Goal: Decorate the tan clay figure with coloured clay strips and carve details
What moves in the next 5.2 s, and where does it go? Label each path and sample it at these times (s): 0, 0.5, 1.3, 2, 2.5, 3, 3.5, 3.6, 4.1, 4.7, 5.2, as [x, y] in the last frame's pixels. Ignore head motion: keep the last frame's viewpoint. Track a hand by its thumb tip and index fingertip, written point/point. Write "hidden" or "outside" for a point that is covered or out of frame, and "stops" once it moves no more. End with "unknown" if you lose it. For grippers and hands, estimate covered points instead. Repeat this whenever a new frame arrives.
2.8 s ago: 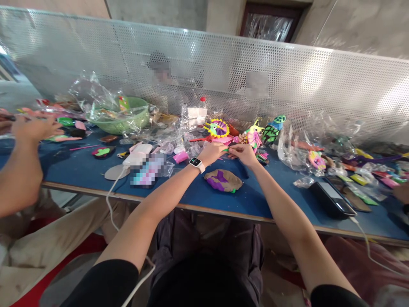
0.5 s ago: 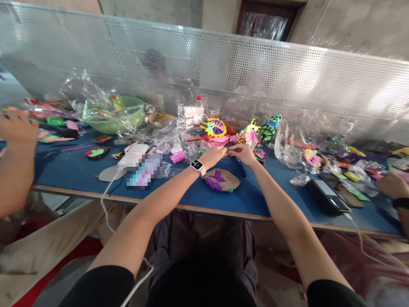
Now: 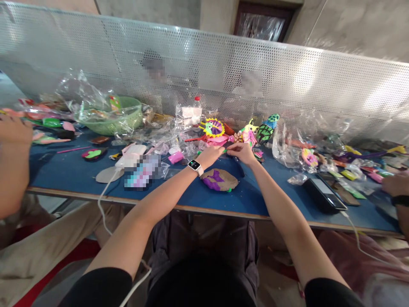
green clay strip: [226, 151] [225, 149] [231, 141] [228, 144] [229, 144] [230, 142] [228, 141] stops
left hand: [221, 152]/[223, 152] [221, 150]/[224, 147] [224, 148]/[225, 144] [225, 148]/[224, 144] [226, 148]/[225, 145] [226, 147]/[225, 144] [225, 145]/[225, 142] [225, 145]/[225, 141] stops
right hand: [224, 153]/[226, 150] [225, 149]/[227, 146] [232, 138]/[234, 136] [235, 134]/[236, 135] [230, 135]/[231, 140] [229, 137]/[233, 140] [230, 137]/[232, 137] [230, 136]/[232, 136] [231, 139]/[233, 135] [233, 138]/[237, 134] [234, 136]/[237, 133]

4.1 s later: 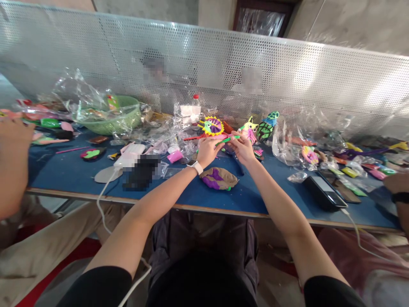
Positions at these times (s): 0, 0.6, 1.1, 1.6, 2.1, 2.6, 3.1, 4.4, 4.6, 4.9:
green clay strip: [228, 140] [227, 138] [225, 139] [227, 138] [228, 138] [228, 138] [227, 140] [222, 153] [221, 155] [224, 150]
left hand: [225, 144]/[225, 139] [225, 142]/[225, 138] [225, 142]/[225, 137] [225, 141]/[225, 138] [226, 143]/[226, 140] [228, 142]/[226, 143] [230, 143]/[227, 146] [231, 142]/[223, 154] stops
right hand: [229, 137]/[232, 133] [232, 136]/[236, 132] [233, 134]/[236, 131] [231, 138]/[233, 133] [229, 137]/[231, 134] [229, 138]/[229, 135] [227, 139]/[226, 137] [227, 138]/[227, 145] stops

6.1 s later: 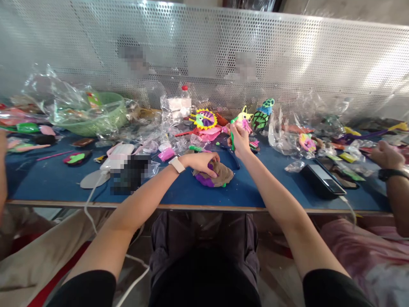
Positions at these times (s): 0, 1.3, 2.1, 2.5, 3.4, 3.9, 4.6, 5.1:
tan clay figure with purple patches: [214, 174] [216, 151] [216, 148] [216, 145] [213, 139] stops
green clay strip: [233, 142] [217, 140] [218, 139] [216, 138] [214, 134] stops
left hand: [216, 178]/[218, 165] [219, 146]/[218, 143] [215, 135]/[216, 136] [212, 133]/[213, 134] [211, 135]/[210, 133] [212, 135]/[206, 134] [212, 136]/[209, 135] [213, 137]/[210, 136]
right hand: [230, 120]/[228, 129] [212, 142]/[208, 140] [219, 140]/[208, 135] [227, 140]/[214, 142] [223, 136]/[222, 133] [219, 135]/[218, 132] [223, 125]/[225, 129] [229, 122]/[225, 126]

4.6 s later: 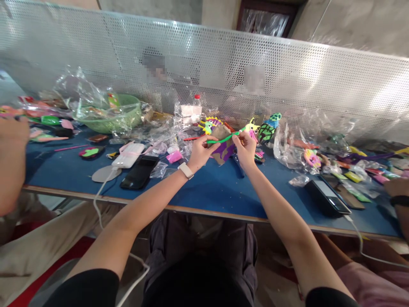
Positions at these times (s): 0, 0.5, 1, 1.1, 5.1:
right hand: [232, 133]/[233, 137] [238, 131]/[234, 135] [238, 130]/[237, 136] [238, 130]/[236, 136] [212, 150]/[217, 146]

